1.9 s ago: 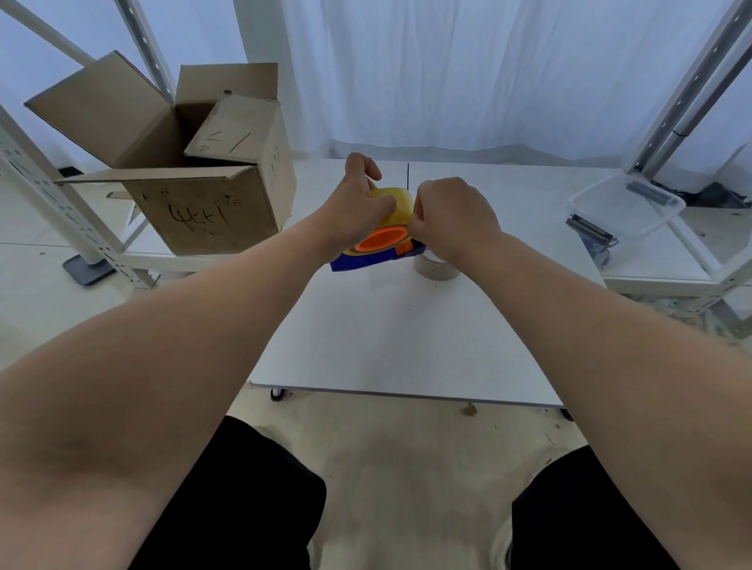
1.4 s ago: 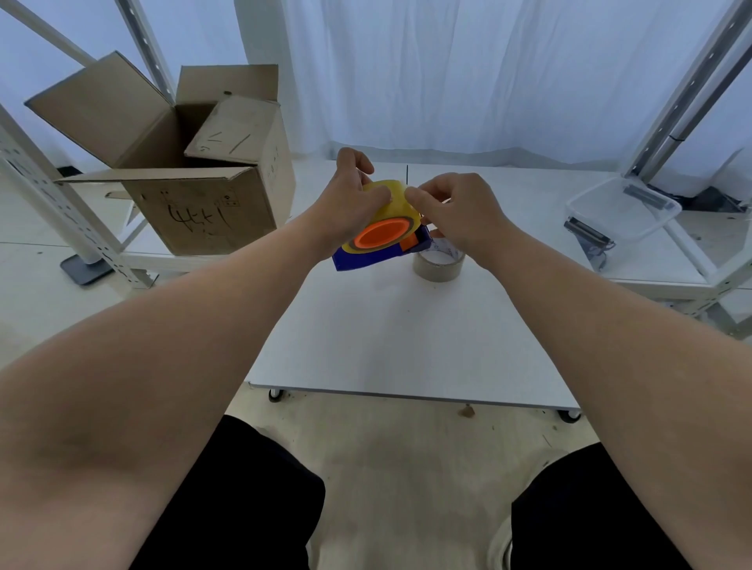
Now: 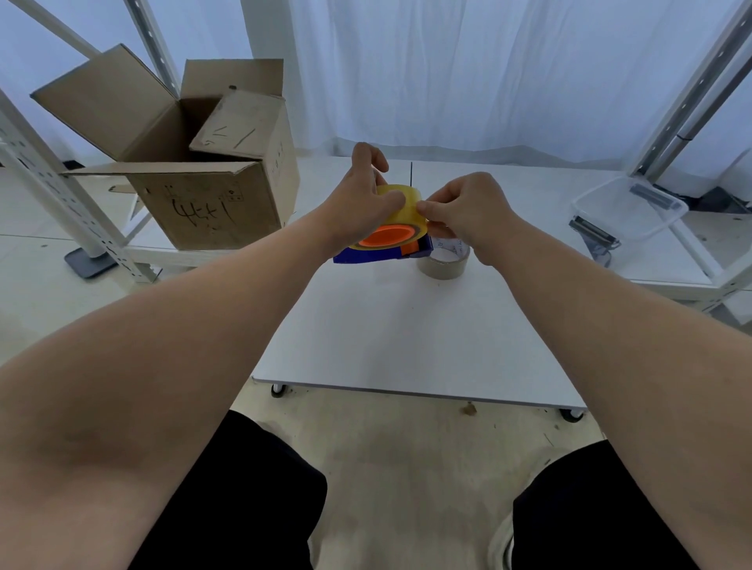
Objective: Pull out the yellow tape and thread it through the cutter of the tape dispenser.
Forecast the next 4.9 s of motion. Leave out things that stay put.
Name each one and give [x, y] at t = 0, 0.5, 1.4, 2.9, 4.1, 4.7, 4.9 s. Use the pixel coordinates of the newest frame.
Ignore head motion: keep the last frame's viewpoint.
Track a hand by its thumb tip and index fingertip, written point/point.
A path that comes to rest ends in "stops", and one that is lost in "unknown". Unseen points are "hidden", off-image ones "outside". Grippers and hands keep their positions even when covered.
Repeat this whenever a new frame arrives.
blue and orange tape dispenser with yellow tape: [388, 228] [388, 233] [383, 228] [382, 224] [386, 222] [388, 262] [387, 266]
left hand: [404, 189]/[385, 161] [407, 199]/[391, 168] [398, 190]/[380, 161] [396, 186]/[377, 156] [395, 170]/[371, 154] [421, 200]/[412, 194] [408, 209]/[412, 207]
right hand: [416, 199]/[425, 207] [415, 208]/[420, 221] [415, 200]/[420, 210] [415, 191]/[417, 199] [448, 181]/[440, 189] [427, 181]/[426, 184] [426, 187]/[426, 192]

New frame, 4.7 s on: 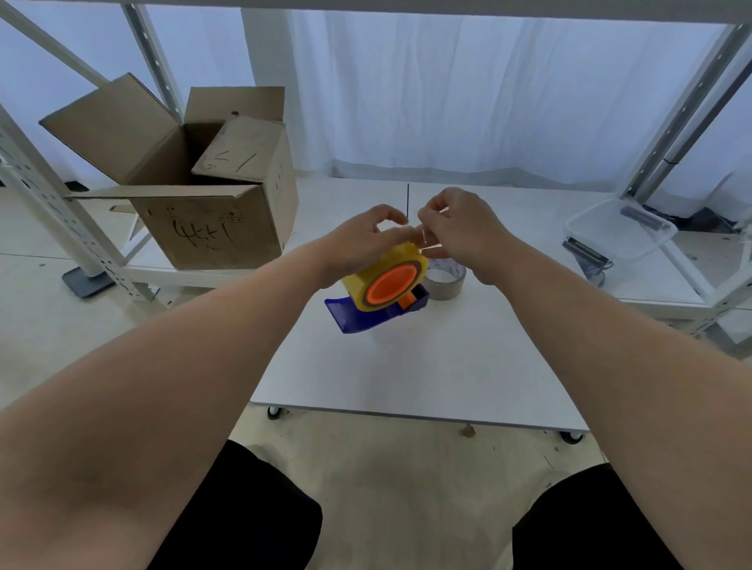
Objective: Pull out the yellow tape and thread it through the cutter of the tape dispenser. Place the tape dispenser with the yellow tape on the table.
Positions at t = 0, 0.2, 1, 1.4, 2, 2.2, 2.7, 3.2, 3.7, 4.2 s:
blue and orange tape dispenser with yellow tape: [385, 286] [385, 289] [376, 266] [402, 220] [414, 225] [415, 239] [422, 262] [420, 266] [418, 259] [414, 258]
left hand: [417, 226]/[409, 220] [406, 234]/[409, 232] [378, 202]/[382, 207] [380, 157]/[381, 162] [377, 177]/[391, 172] [367, 197]/[387, 188] [362, 220]/[384, 223] [388, 252]/[378, 225] [378, 232]/[375, 235] [396, 224]/[391, 228]
right hand: [423, 208]/[423, 210] [423, 213]/[422, 218] [439, 181]/[432, 198] [442, 184]/[419, 233] [427, 193]/[424, 188] [418, 210]/[427, 183] [416, 239]/[426, 203] [400, 260]/[422, 210] [415, 265]/[435, 209] [404, 267]/[429, 209]

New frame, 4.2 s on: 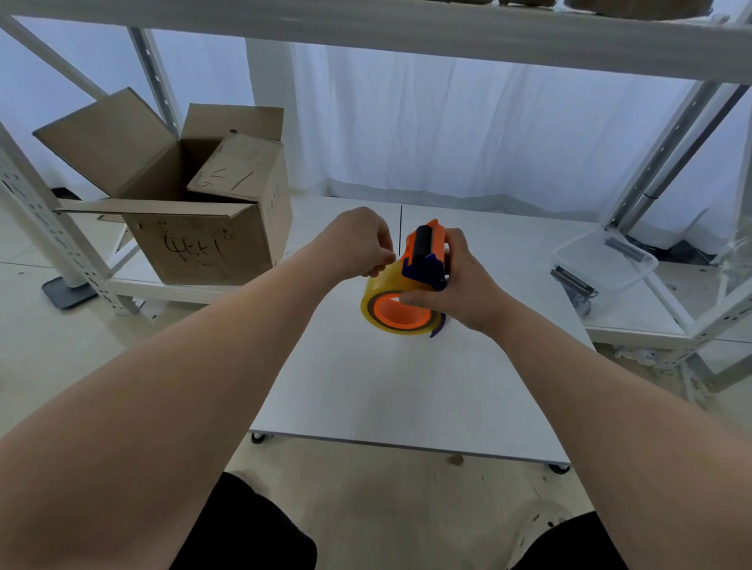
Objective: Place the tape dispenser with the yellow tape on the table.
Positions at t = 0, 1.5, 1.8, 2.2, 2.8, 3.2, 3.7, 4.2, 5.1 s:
blue and orange tape dispenser with yellow tape: [409, 287] [413, 310] [417, 312] [411, 311] [401, 315] [401, 320] [403, 311] [422, 298] [410, 296]
left hand: [392, 252]/[386, 256] [414, 244]/[408, 251] [408, 244]/[403, 253] [416, 244]/[408, 250] [398, 239]/[394, 249] [408, 241]/[402, 248] [395, 246]/[396, 248] [393, 269]/[384, 272] [386, 248]/[386, 260]
right hand: [399, 296]/[425, 239] [405, 311]/[416, 257] [412, 305]/[422, 256] [405, 306]/[416, 256] [395, 309]/[405, 263] [394, 312]/[405, 265] [397, 315]/[407, 264] [410, 310]/[423, 260] [400, 307]/[414, 256]

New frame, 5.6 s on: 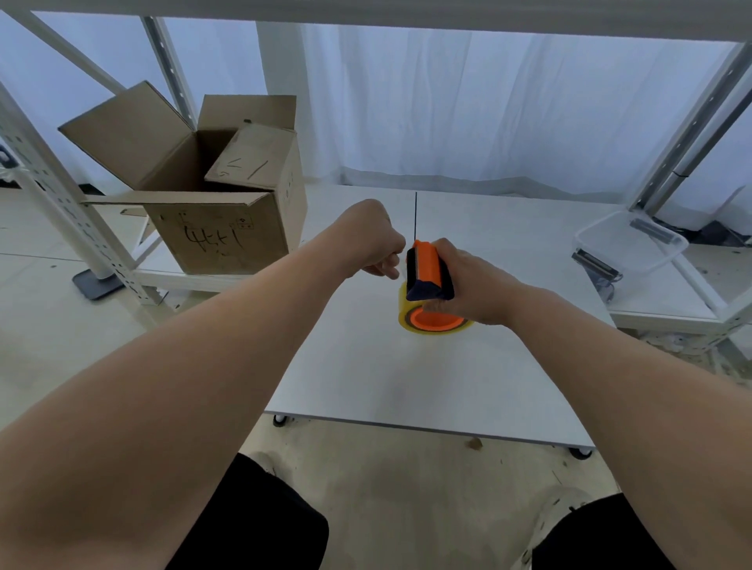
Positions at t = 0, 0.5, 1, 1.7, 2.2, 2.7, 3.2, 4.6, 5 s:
blue and orange tape dispenser with yellow tape: [432, 296] [426, 316] [432, 310] [429, 315] [434, 316] [436, 313] [434, 313] [434, 310] [434, 306]
left hand: [394, 247]/[393, 257] [418, 259]/[418, 269] [426, 256]/[426, 259] [421, 257]/[422, 258] [435, 241]/[430, 246] [418, 226]/[420, 243] [475, 297]/[446, 257] [464, 293]/[433, 268] [463, 287]/[434, 261]
right hand: [421, 309]/[426, 259] [412, 300]/[428, 239] [436, 283]/[444, 259] [430, 261]/[440, 255] [443, 252]/[449, 260] [456, 238]/[452, 249] [450, 235]/[446, 245] [477, 225]/[474, 236] [473, 217]/[474, 223]

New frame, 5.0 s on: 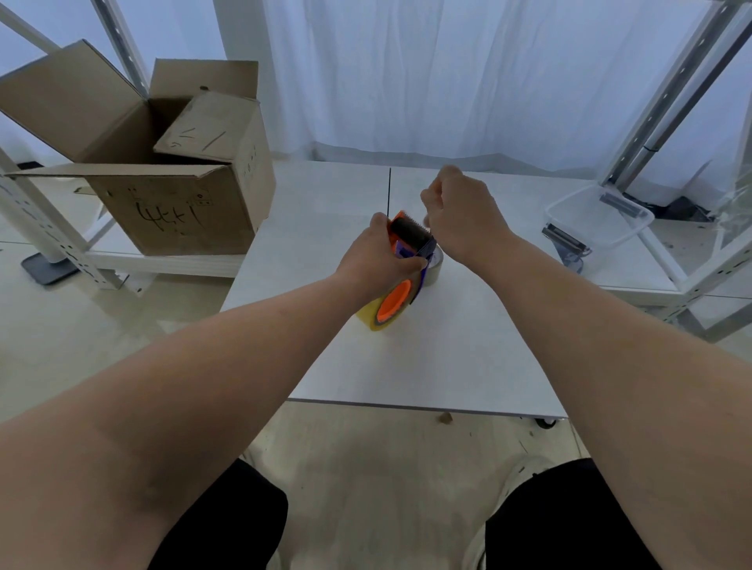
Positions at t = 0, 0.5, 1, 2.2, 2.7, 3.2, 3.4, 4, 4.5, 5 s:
blue and orange tape dispenser with yellow tape: [395, 281] [394, 279] [394, 289] [381, 292] [375, 302] [389, 304] [389, 304] [406, 294] [396, 295] [384, 295]
left hand: [424, 260]/[395, 235] [418, 264]/[388, 238] [418, 272]/[389, 245] [419, 264]/[389, 238] [413, 274]/[381, 245] [423, 271]/[390, 241] [425, 272]/[389, 244] [427, 269]/[393, 231] [400, 274]/[378, 227] [373, 278]/[356, 227]
right hand: [431, 186]/[432, 193] [420, 189]/[426, 200] [430, 199]/[431, 210] [422, 184]/[430, 198] [442, 167]/[447, 184] [443, 160]/[443, 179] [421, 155]/[422, 176] [457, 173]/[452, 187] [431, 196]/[431, 199] [409, 236]/[412, 238]

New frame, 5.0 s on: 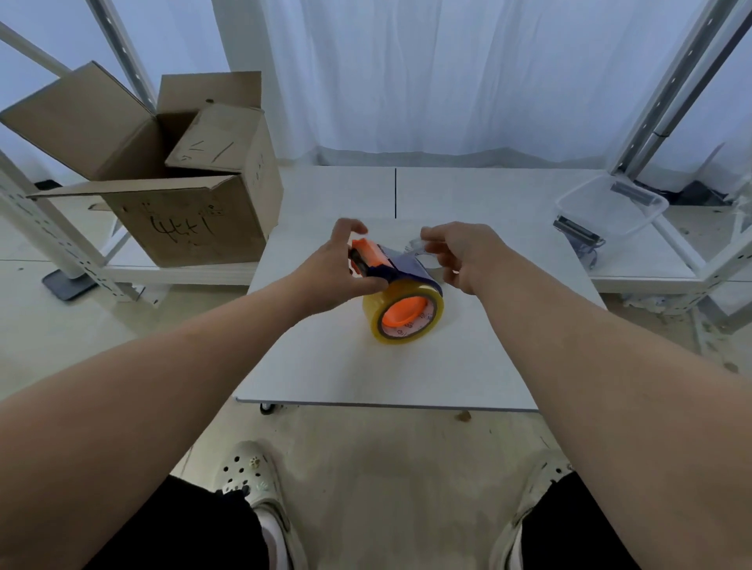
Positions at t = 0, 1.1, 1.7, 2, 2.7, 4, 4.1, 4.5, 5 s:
blue and orange tape dispenser with yellow tape: [399, 297] [381, 304] [376, 301] [373, 301] [477, 248] [474, 284] [473, 285] stops
left hand: [387, 280]/[368, 230] [349, 298]/[357, 261] [340, 303]/[344, 266] [337, 305]/[343, 265] [422, 226]/[418, 221] [491, 294]/[456, 253] [488, 294]/[456, 256] [485, 302]/[455, 267] [466, 284]/[454, 262]
right hand: [422, 237]/[425, 239] [376, 263]/[394, 271] [375, 302]/[360, 266] [388, 285]/[359, 259] [491, 242]/[500, 227] [478, 277]/[488, 260] [480, 277]/[489, 260] [493, 259]/[493, 258] [495, 267]/[494, 263]

